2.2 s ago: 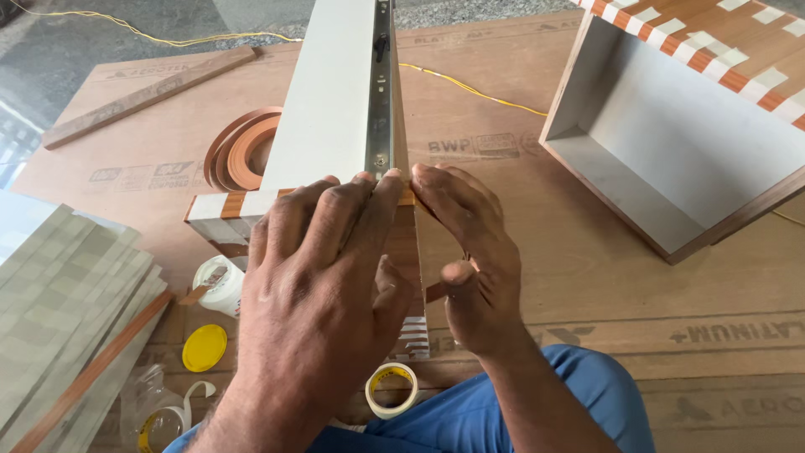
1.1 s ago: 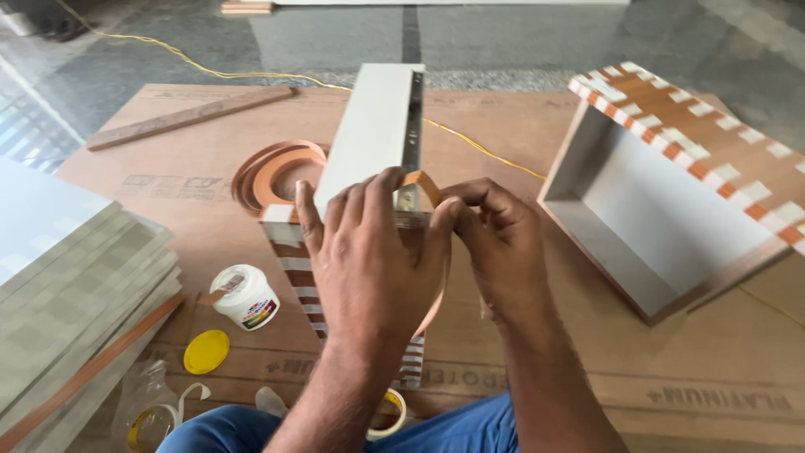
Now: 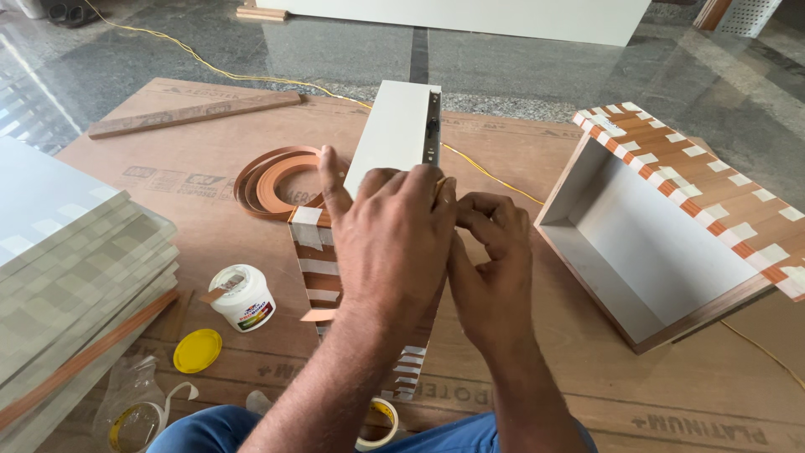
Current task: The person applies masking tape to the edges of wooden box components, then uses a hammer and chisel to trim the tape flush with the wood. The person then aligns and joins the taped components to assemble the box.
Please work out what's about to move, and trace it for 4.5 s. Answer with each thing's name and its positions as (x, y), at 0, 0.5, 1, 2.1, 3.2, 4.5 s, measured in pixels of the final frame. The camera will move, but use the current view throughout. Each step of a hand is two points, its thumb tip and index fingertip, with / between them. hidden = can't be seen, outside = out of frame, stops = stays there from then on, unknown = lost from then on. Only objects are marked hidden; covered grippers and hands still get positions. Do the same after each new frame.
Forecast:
masking tape roll: (379, 423) (379, 423) (379, 423) (379, 423) (377, 423) (382, 388)
wood-grain edge banding strip: (443, 184) (464, 215) (469, 190) (449, 227) (415, 243) (380, 261)
left hand: (450, 184)/(434, 193) (452, 187)/(443, 189) (391, 211)/(381, 188) (429, 283)/(417, 214) (365, 419)/(369, 394) (349, 440)/(342, 413)
right hand: (443, 234)/(442, 210) (453, 249)/(458, 215) (452, 226)/(465, 209) (493, 290)/(506, 281) (450, 331)/(465, 304) (445, 389)/(442, 387)

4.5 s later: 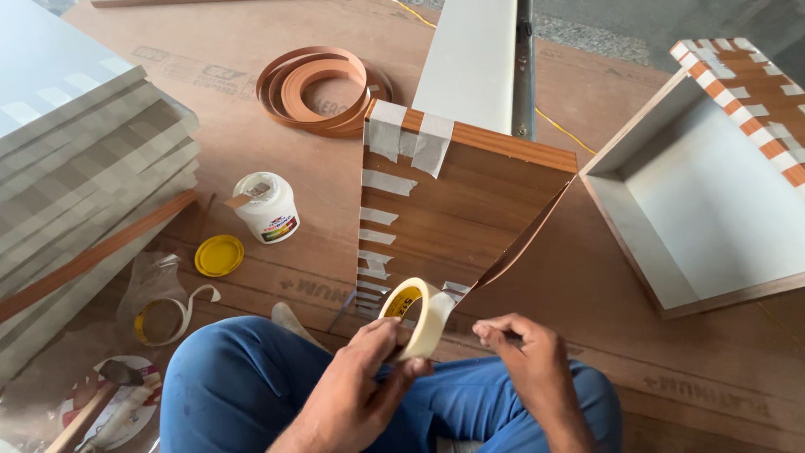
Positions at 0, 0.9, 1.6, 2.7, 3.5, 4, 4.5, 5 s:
wooden drawer with taped front and metal slide: (465, 157) (465, 157) (465, 157) (465, 157) (465, 157) (465, 157) (465, 157) (449, 159)
masking tape roll: (414, 321) (457, 247) (448, 282) (455, 202) (462, 248) (460, 244) (456, 293) (456, 374)
left hand: (415, 367)/(406, 340) (483, 232)/(475, 272) (504, 320)/(476, 300) (468, 201)/(480, 235) (464, 195)/(472, 248) (464, 194)/(475, 247) (480, 241)/(480, 264) (466, 347)/(466, 385)
right hand: (491, 331)/(483, 329) (526, 78)/(556, 61) (532, 212)/(529, 197) (478, 115)/(481, 123) (482, 141)/(483, 132) (472, 172)/(500, 155) (462, 183)/(489, 123) (466, 200)/(506, 127)

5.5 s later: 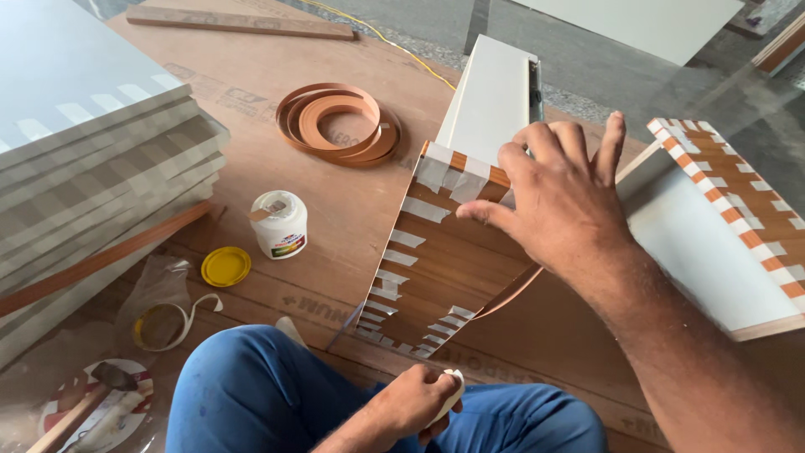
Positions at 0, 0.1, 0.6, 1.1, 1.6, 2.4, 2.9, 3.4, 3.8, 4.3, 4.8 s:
wooden drawer with taped front and metal slide: (463, 201) (460, 199) (447, 199) (453, 193) (473, 188) (478, 202) (493, 193) stops
masking tape roll: (447, 395) (447, 393) (406, 311) (391, 131) (335, 175) (498, 297) (563, 297) (530, 234) (537, 236) (518, 258) (516, 265)
left hand: (457, 375)/(452, 413) (458, 377)/(452, 414) (419, 307)/(422, 313) (417, 151)/(429, 143) (355, 203)/(362, 169) (515, 342)/(508, 329) (601, 362)/(574, 337) (556, 240)/(552, 277) (561, 224)/(565, 268) (538, 244)/(537, 284) (533, 247)/(537, 285)
right hand: (464, 222)/(512, 164) (460, 232)/(508, 162) (429, 196)/(441, 157) (449, 185)/(481, 165) (560, 187)/(558, 154) (548, 215)/(552, 184) (593, 240)/(579, 242) (558, 167)/(572, 163) (554, 163)/(568, 160) (539, 187)/(519, 204) (530, 204)/(508, 233)

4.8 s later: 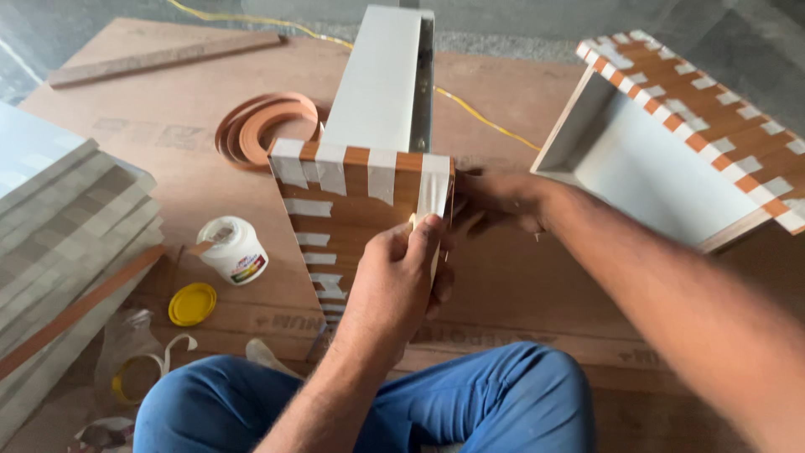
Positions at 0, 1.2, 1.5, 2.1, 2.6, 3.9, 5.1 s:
wooden drawer with taped front and metal slide: (367, 176) (365, 185) (357, 171) (348, 175) (330, 178) (378, 185) (319, 156)
masking tape roll: (423, 239) (447, 377) (380, 391) (388, 410) (374, 395) (248, 162) hidden
left hand: (433, 216)/(451, 253) (463, 341)/(469, 382) (386, 356)/(397, 390) (385, 385)/(391, 396) (379, 379)/(385, 395) (349, 236)/(280, 178) (247, 69)/(221, 62)
right hand: (442, 169)/(438, 203) (413, 207)/(447, 177) (403, 201)/(436, 157) (406, 225)/(425, 181) (408, 192)/(413, 160) (411, 315)/(437, 259) (437, 255)/(449, 218)

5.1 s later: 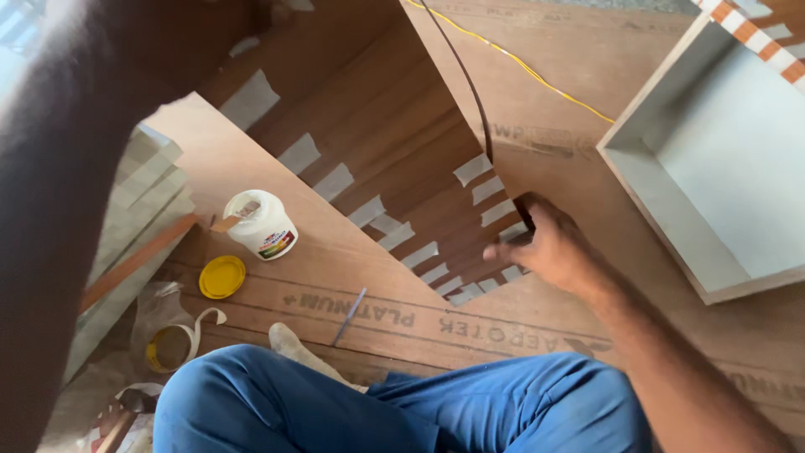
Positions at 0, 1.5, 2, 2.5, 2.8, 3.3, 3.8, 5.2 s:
wooden drawer with taped front and metal slide: (365, 132) (473, 203) (468, 198) (465, 213) (464, 205) (464, 205) (479, 185) (503, 184)
masking tape roll: hidden (332, 228) (333, 246) (295, 252) (307, 259) (314, 263) (340, 218) (265, 237)
left hand: (282, 23)/(252, 15) (364, 236)/(358, 232) (356, 257)/(337, 252) (322, 264)/(304, 258) (333, 271)/(316, 266) (335, 280)/(324, 269) (361, 244)/(356, 221) (305, 236)/(290, 237)
right hand: (491, 249)/(508, 206) (555, 286)/(571, 254) (538, 274)/(565, 227) (371, 250)/(361, 225) (416, 258)/(408, 231) (505, 274)/(499, 242) (475, 257)/(477, 234) (356, 240)/(352, 211)

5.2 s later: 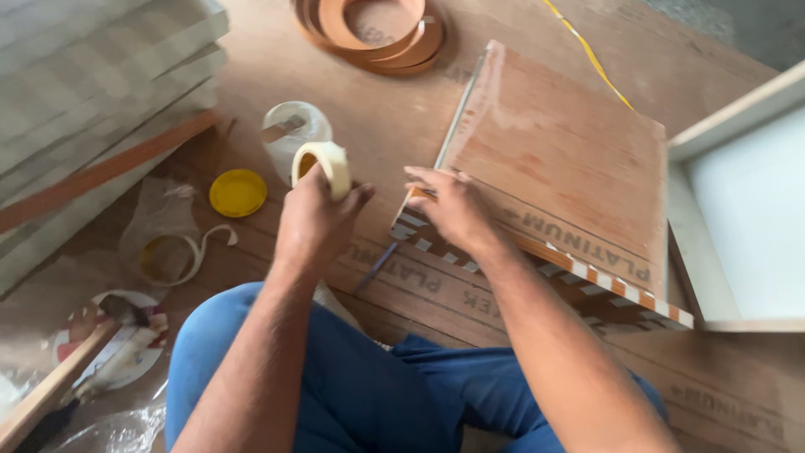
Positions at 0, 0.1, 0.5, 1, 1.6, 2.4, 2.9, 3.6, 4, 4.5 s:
masking tape roll: (321, 171) (323, 169) (337, 195) (459, 389) (439, 359) (419, 249) (414, 223) (407, 232) (406, 225) (419, 229)
left hand: (370, 186)/(346, 180) (374, 185)/(349, 181) (375, 221)/(355, 202) (480, 439)/(500, 371) (461, 408)/(463, 385) (442, 250)/(435, 257) (420, 220)/(420, 236) (421, 219)/(424, 246) (418, 213)/(423, 240) (418, 218)/(421, 239)
right hand: (407, 204)/(409, 169) (406, 205)/(412, 174) (452, 221)/(465, 179) (591, 312)/(528, 238) (510, 280)/(489, 253) (451, 197)/(455, 204) (435, 183)/(442, 185) (428, 205)/(424, 202) (414, 165)/(421, 162) (418, 212)/(438, 193)

